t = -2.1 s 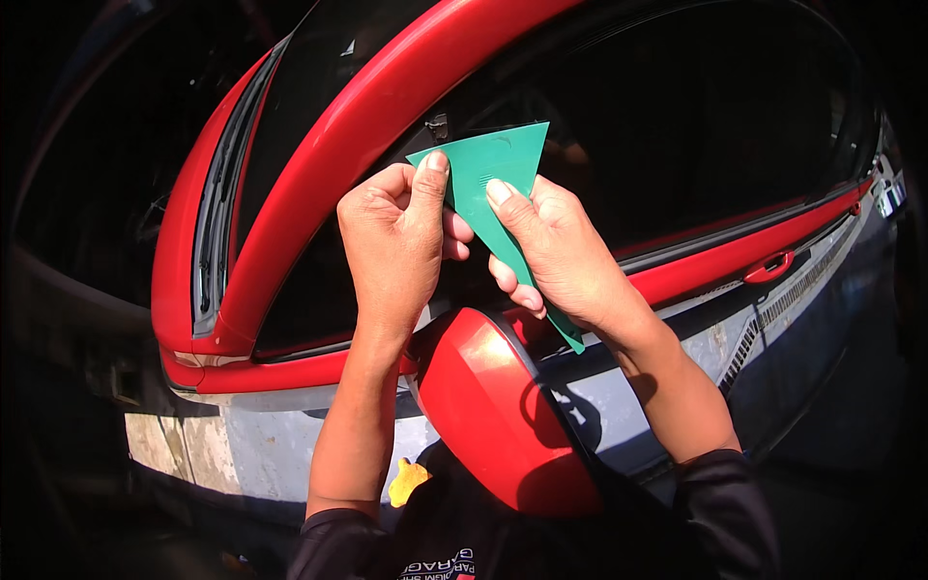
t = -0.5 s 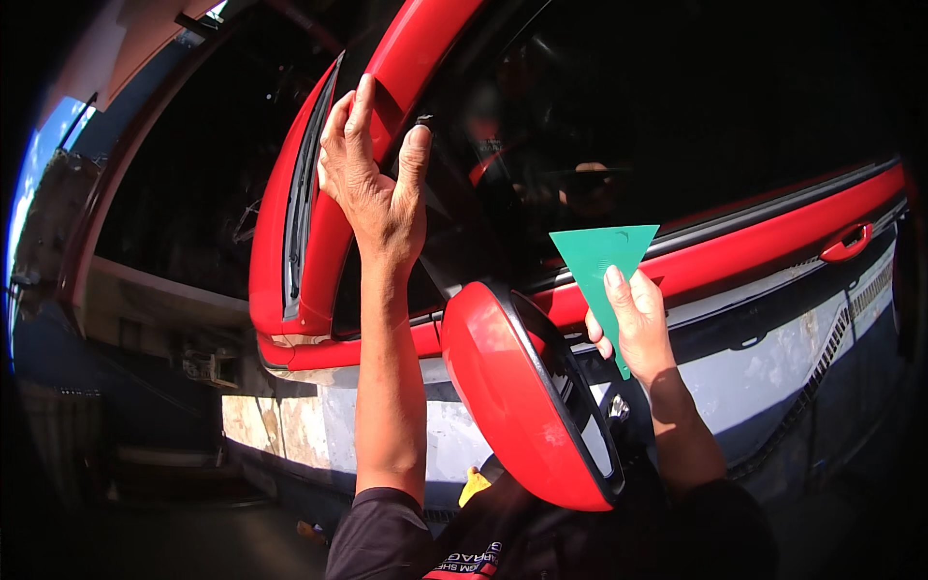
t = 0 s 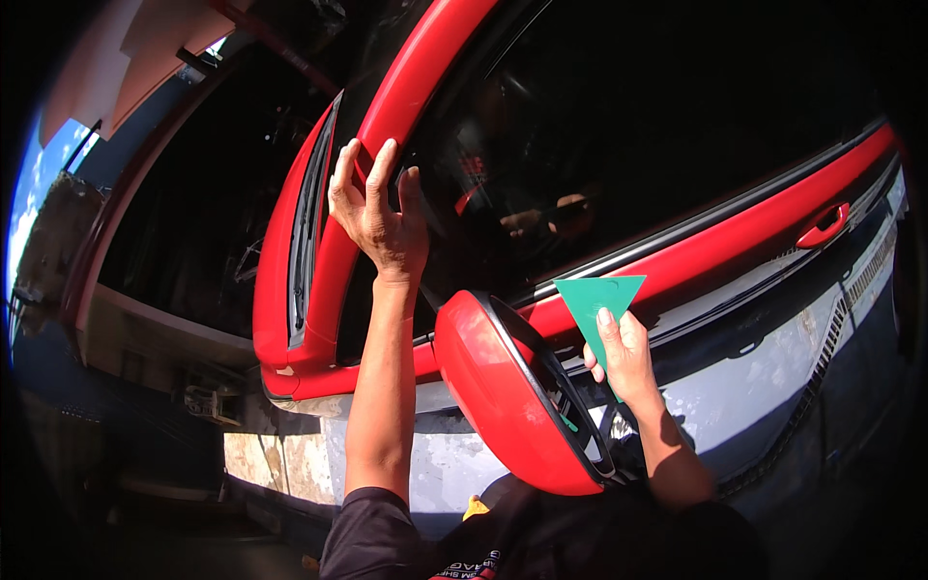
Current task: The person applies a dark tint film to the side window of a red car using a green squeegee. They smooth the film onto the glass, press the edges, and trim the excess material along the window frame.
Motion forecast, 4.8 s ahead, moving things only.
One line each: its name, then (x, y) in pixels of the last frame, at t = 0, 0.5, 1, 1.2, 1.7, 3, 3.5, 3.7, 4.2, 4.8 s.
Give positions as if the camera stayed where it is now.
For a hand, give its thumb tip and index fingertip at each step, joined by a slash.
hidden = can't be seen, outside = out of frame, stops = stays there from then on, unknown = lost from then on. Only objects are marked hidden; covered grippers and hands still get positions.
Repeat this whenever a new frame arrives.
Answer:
green triangular squeegee: (599, 304) (668, 369) (658, 390) (656, 410) (709, 454) hidden hidden hidden hidden hidden
left hand: (414, 166)/(391, 140) (392, 146)/(383, 140) (412, 162)/(416, 144) (417, 158)/(415, 145) (344, 286)/(362, 296) unknown
right hand: (605, 307)/(587, 322) (669, 371)/(654, 374) (650, 396)/(648, 385) (648, 415)/(643, 409) (689, 461)/(690, 459) unknown

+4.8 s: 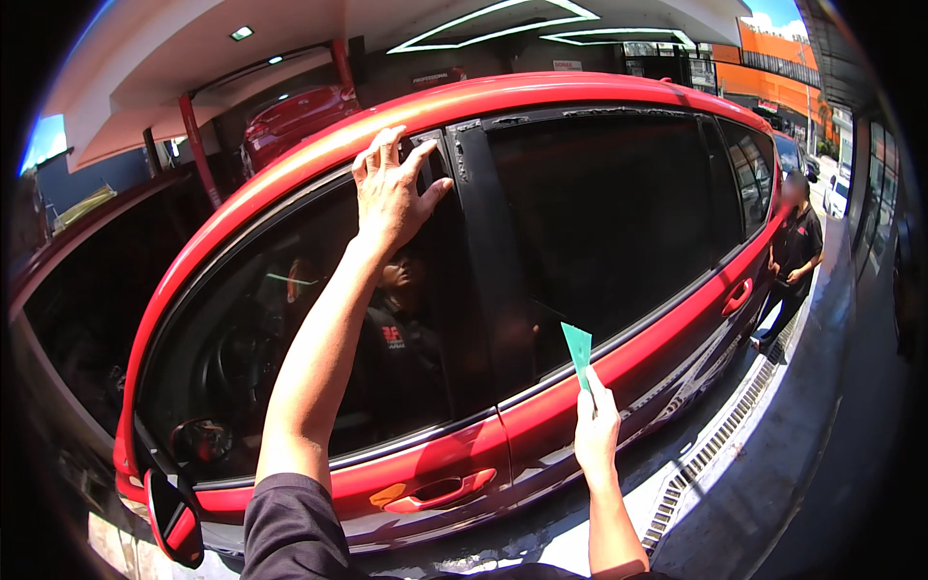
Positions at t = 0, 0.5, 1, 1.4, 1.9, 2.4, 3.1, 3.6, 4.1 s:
green triangular squeegee: (580, 351) (577, 388) (588, 420) (596, 428) (652, 489) (493, 576) outside (580, 573) outside
red car front door: (348, 435) (348, 435) (326, 439) (306, 432) (348, 521) outside outside outside outside
left hand: (445, 184)/(432, 147) (448, 195)/(423, 173) (470, 503)/(453, 493) (484, 503)/(465, 502) outside unknown
right hand: (584, 396)/(589, 371) (581, 423)/(583, 397) (596, 450)/(586, 448) (578, 464)/(574, 448) (622, 520)/(606, 498) outside outside outside outside

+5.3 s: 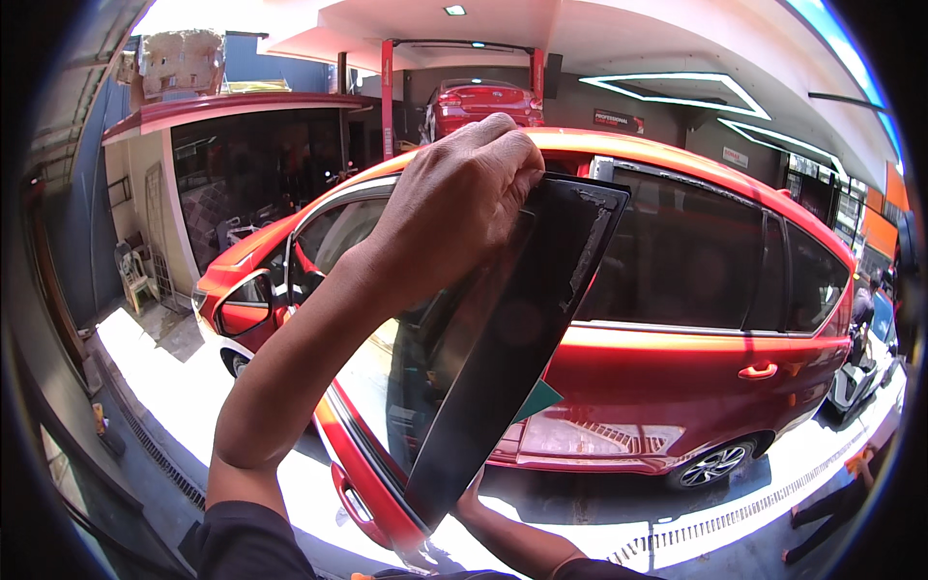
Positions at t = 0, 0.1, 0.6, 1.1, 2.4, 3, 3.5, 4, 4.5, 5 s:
green triangular squeegee: (536, 400) (535, 401) (547, 405) (554, 413) (574, 419) (570, 419) (572, 425) (577, 430) (390, 458) (398, 116)
red car front door: (380, 399) (377, 400) (391, 404) (358, 389) (348, 400) (352, 411) (343, 413) (343, 408) (235, 368) (311, 375)
left hand: (536, 178)/(529, 171) (533, 183)/(531, 173) (499, 142)/(505, 164) (550, 180)/(546, 186) (532, 167)/(557, 175) (538, 147)/(533, 171) (541, 159)/(538, 168) (518, 179)/(528, 173) (282, 489)/(433, 431) (391, 129)/(392, 98)
right hand: (454, 444)/(437, 443) (447, 451)/(435, 445) (453, 448)/(448, 441) (483, 438)/(470, 432) (491, 440)/(480, 431) (488, 439)/(475, 438) (486, 436)/(476, 433) (499, 441)/(487, 437) (385, 508)/(393, 485) (540, 180)/(562, 156)

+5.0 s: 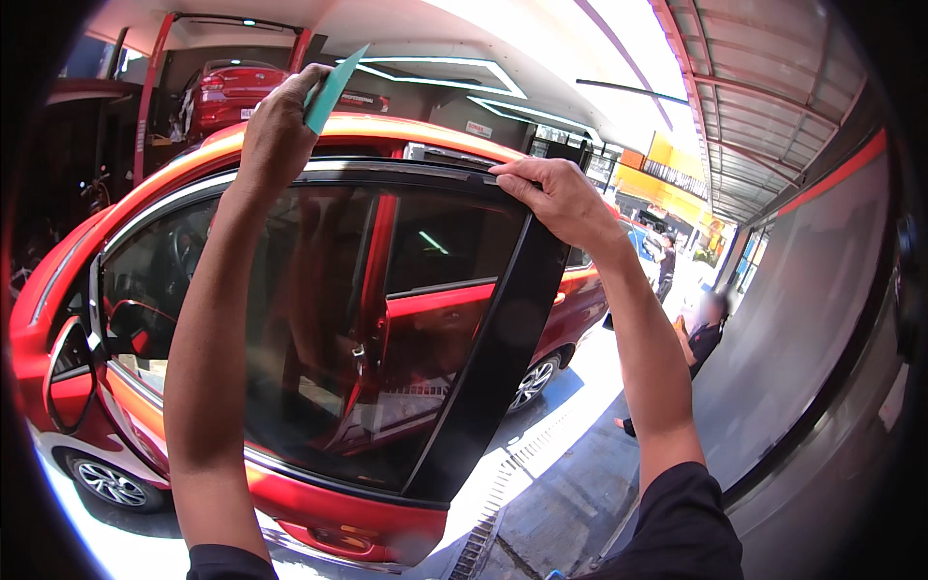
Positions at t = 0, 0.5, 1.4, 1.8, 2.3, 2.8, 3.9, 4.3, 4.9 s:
green triangular squeegee: (328, 91) (342, 112) (357, 117) (347, 114) (351, 114) (331, 119) (332, 117) (349, 122) (356, 124)
red car front door: (297, 420) (312, 416) (311, 420) (303, 426) (304, 426) (285, 416) (278, 413) (282, 412) (287, 420)
left hand: (311, 104)/(328, 70) (350, 135)/(339, 146) (345, 141)/(345, 148) (346, 146)/(337, 148) (355, 149)/(344, 144) (340, 145)/(329, 143) (340, 150)/(330, 146) (352, 144)/(340, 144) (349, 150)/(345, 143)
right hand: (502, 180)/(501, 162) (510, 174)/(515, 177) (511, 158)/(509, 166) (504, 163)/(503, 171) (511, 174)/(511, 174) (486, 154)/(504, 174) (537, 181)/(527, 156) (491, 220)/(496, 178) (480, 209)/(484, 159)

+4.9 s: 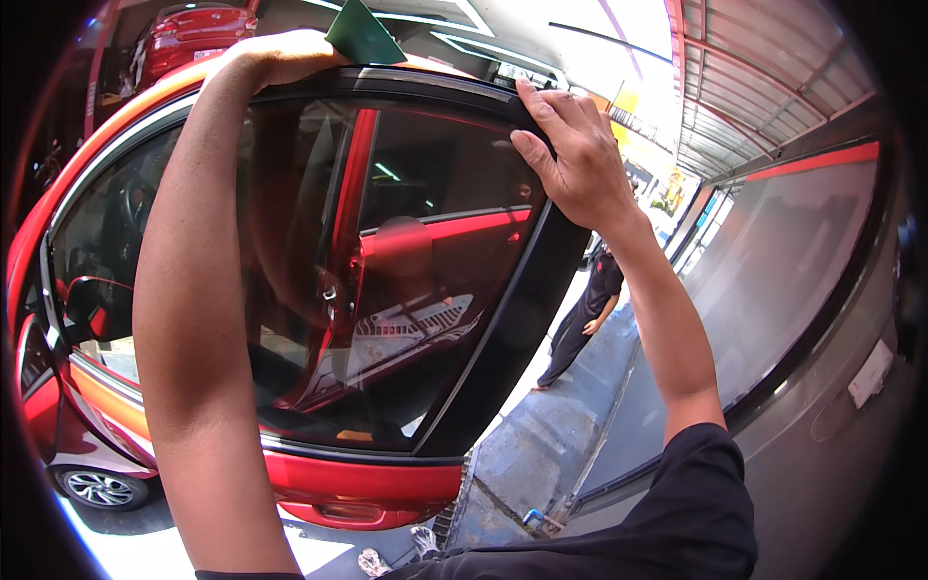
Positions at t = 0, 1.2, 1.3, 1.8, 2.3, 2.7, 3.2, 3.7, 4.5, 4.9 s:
green triangular squeegee: (358, 38) (357, 40) (360, 41) (355, 45) (365, 40) (362, 41) (367, 30) (349, 42) (323, 41) (324, 42)
red car front door: (290, 399) (288, 399) (286, 394) (285, 395) (288, 395) (284, 398) (290, 401) (291, 390) (256, 384) (261, 382)
left hand: (351, 65)/(340, 60) (364, 63)/(348, 54) (363, 64)/(347, 53) (357, 64)/(355, 62) (370, 59)/(363, 58) (363, 60)/(356, 57) (361, 57)/(345, 60) (352, 63)/(339, 62) (328, 52)/(315, 60) (333, 51)/(316, 56)
right hand: (515, 139)/(523, 86) (562, 91)/(548, 81) (572, 90)/(559, 79) (524, 165)/(530, 151) (569, 125)/(573, 99) (537, 103)/(544, 101) (556, 83)/(553, 79) (597, 202)/(582, 198) (631, 155)/(598, 192) (594, 149)/(608, 132)

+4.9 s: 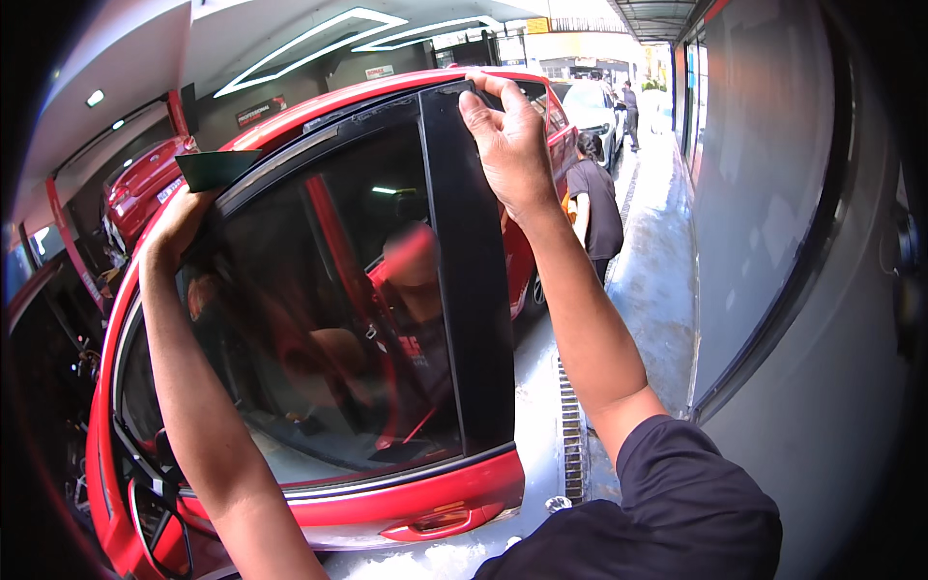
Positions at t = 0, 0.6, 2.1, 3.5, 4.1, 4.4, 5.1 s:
green triangular squeegee: (213, 170) (217, 169) (116, 192) (603, 362) (591, 442) (569, 463) outside
red car front door: (316, 442) (320, 446) (350, 460) stops
left hand: (219, 176)/(219, 179) (221, 175)/(226, 176) (155, 121)/(202, 95) (632, 353)/(617, 347) (629, 443)/(551, 426) (618, 488)/(599, 483) outside
right hand: (460, 102)/(472, 73) (465, 106)/(475, 75) (647, 209)/(632, 151) (620, 354)/(577, 364) (614, 403)/(565, 443) (602, 441)/(553, 488) (537, 573)/outside

